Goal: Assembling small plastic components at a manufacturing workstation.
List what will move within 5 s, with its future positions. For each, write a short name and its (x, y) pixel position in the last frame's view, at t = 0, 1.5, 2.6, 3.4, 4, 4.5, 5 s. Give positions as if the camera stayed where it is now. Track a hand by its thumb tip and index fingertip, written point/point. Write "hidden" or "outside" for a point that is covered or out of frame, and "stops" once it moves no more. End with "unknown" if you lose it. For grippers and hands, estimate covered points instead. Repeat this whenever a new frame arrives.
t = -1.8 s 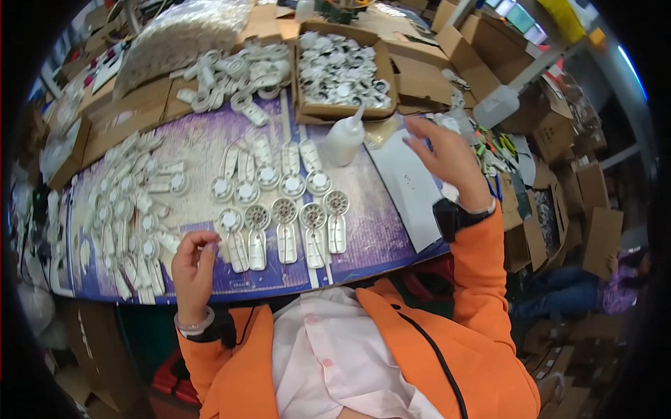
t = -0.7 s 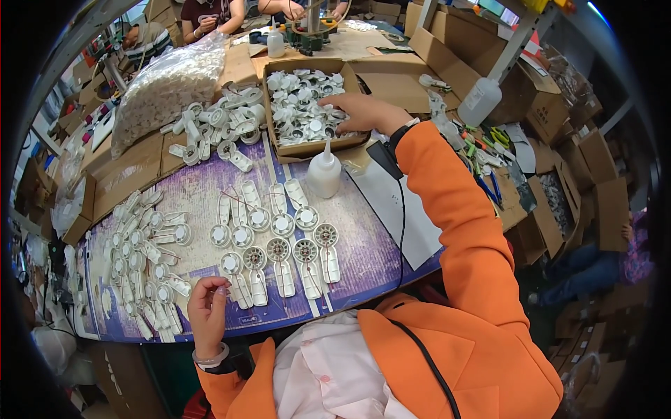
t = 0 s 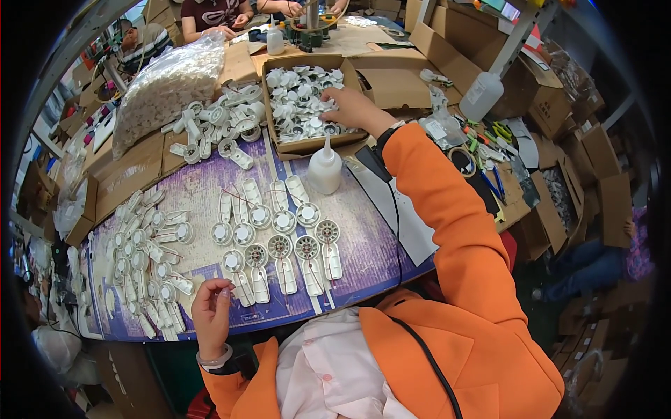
handful of white fan rotors: (329, 105) (260, 193) (249, 250) (268, 263) (202, 277) (205, 283) (205, 283)
white fan rotor: hidden hidden (246, 243) (253, 246) (332, 218) (325, 232) (319, 232)
left hand: (225, 290)/(226, 283) (225, 228)/(269, 209) (227, 237)/(247, 217) (249, 240)/(265, 226) (173, 268)/(184, 254) (176, 274)/(187, 259) (179, 275)/(189, 262)
right hand: (324, 118)/(322, 98) (275, 200)/(244, 182) (266, 251)/(246, 224) (270, 251)/(255, 222) (347, 222)/(335, 196) (339, 237)/(327, 219) (338, 240)/(326, 221)

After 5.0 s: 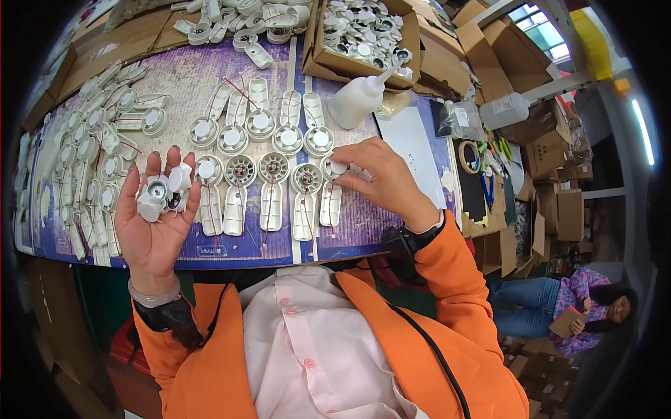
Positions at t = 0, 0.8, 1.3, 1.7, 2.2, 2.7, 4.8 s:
handful of white fan rotors: (165, 193) (180, 191) (188, 199) (202, 194) (197, 199) (219, 196) (285, 203)
left hand: (132, 174)/(152, 156) (146, 170)/(171, 154) (153, 176)/(177, 161) (167, 166)/(194, 154) (163, 175)/(187, 163) (187, 169)/(217, 158) (280, 172)/(303, 162)
right hand: (341, 183)/(337, 157) (335, 217)/(334, 168) (343, 206)/(342, 155) unknown

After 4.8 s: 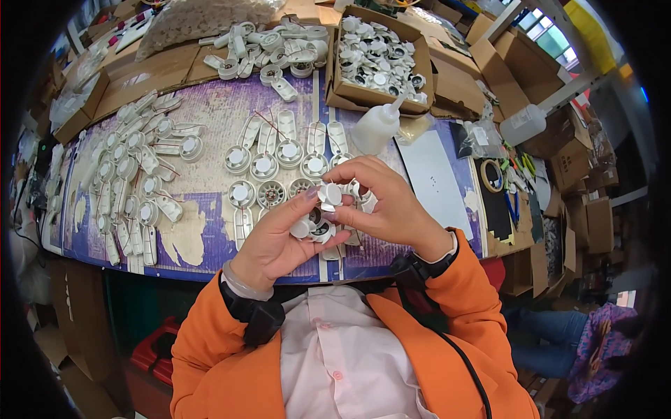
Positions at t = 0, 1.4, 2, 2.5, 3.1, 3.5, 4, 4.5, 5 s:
handful of white fan rotors: (313, 224) (233, 217) (233, 220) (234, 220) (242, 217) (246, 222) (251, 219) (246, 224) (254, 222)
left hand: (308, 196)/(329, 188) (207, 190)/(238, 178) (206, 192)/(236, 182) (209, 193)/(237, 182) (218, 190)/(246, 180) (221, 193)/(250, 183) (226, 191)/(254, 182) (222, 197)/(250, 187) (231, 193)/(259, 186)
right hand: (338, 211)/(330, 178) (355, 201)/(351, 175) (340, 215)/(331, 191) (342, 220)/(338, 186) (335, 247)/(331, 200) (335, 245)/(333, 195) (328, 247)/(326, 193) (333, 243)/(335, 182) (335, 241)/(326, 186)

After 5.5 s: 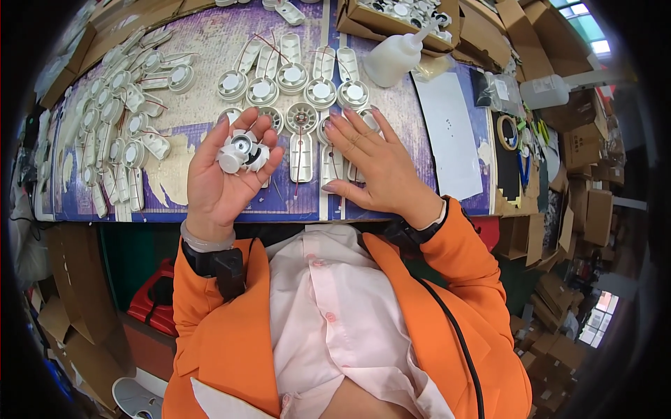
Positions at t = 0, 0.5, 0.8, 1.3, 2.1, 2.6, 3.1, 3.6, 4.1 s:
handful of white fan rotors: (242, 152) (243, 154) (240, 154) (271, 149) (274, 162) (302, 156) (308, 162) (212, 157) (204, 162)
white fan rotor: hidden hidden hidden hidden (299, 144) (320, 129) (354, 116) (325, 111) (301, 114)
left hand: (218, 122)/(249, 112) (218, 124)/(252, 113) (213, 125)/(248, 114) (238, 110)/(292, 98) (268, 133)/(287, 119) (305, 129)/(316, 115) (311, 128)/(329, 125) (201, 135)/(220, 118) (191, 140)/(210, 122)
right hand: (331, 185)/(328, 124) (323, 175)/(323, 121) (354, 144)/(354, 100) (293, 176)/(293, 136) (297, 162)/(302, 121) (323, 151)/(325, 117) (356, 134)/(359, 99) (330, 126)/(327, 91) (307, 131)/(297, 104)

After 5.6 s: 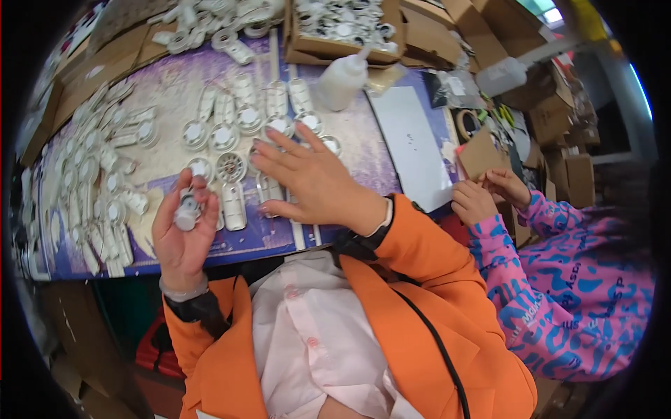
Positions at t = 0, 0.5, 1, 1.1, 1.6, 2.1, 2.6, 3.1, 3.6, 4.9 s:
handful of white fan rotors: (188, 209) (202, 203) (232, 195) (231, 196) (226, 193) (220, 190) (198, 196) (176, 208) (168, 218) (175, 216)
white fan rotor: hidden hidden hidden hidden (235, 190) (285, 127) (291, 121) (269, 130) (230, 168) (227, 165)
left hand: (172, 193)/(187, 169) (170, 185)/(209, 153) (190, 162)/(241, 141) (192, 162)/(242, 142) (201, 160)/(245, 146) (190, 168)/(225, 150) (171, 181)/(197, 159) (150, 196)/(169, 172) (141, 208)/(157, 186) (148, 205)/(166, 183)
right hand: (266, 206)/(255, 156) (262, 175)/(258, 153) (238, 216)/(230, 178) (234, 220)/(225, 183) (243, 201)/(232, 178) (303, 120)/(279, 110) (307, 115)/(282, 113) (272, 130)/(266, 118) (232, 173)/(226, 159) (230, 216)/(219, 164)

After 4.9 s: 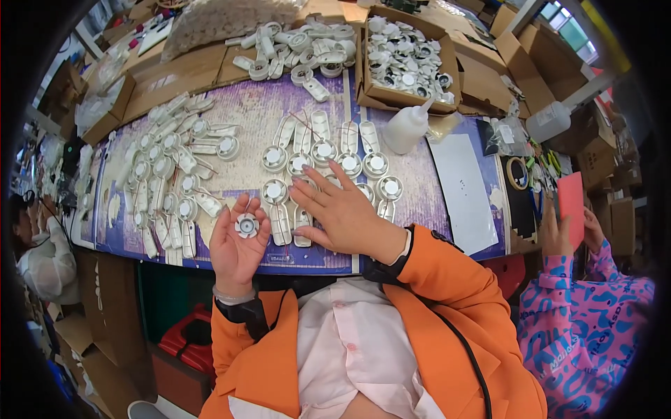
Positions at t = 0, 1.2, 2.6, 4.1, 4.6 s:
handful of white fan rotors: (246, 225) (256, 222) (438, 83) hidden hidden
white handheld fan housing: (278, 211) (278, 211) (278, 211) (266, 196) (271, 191)
white handheld fan housing: (303, 214) (303, 214) (303, 214) (290, 205) (291, 206)
left hand: (222, 210)/(243, 195) (230, 204)/(255, 190) (212, 220)/(238, 195) (293, 219)/(283, 188) (293, 215)/(283, 199)
right hand: (298, 234)/(295, 188) (316, 211)/(306, 183) (431, 85)/(439, 74) (405, 206)/(408, 182) (404, 205)/(402, 191)

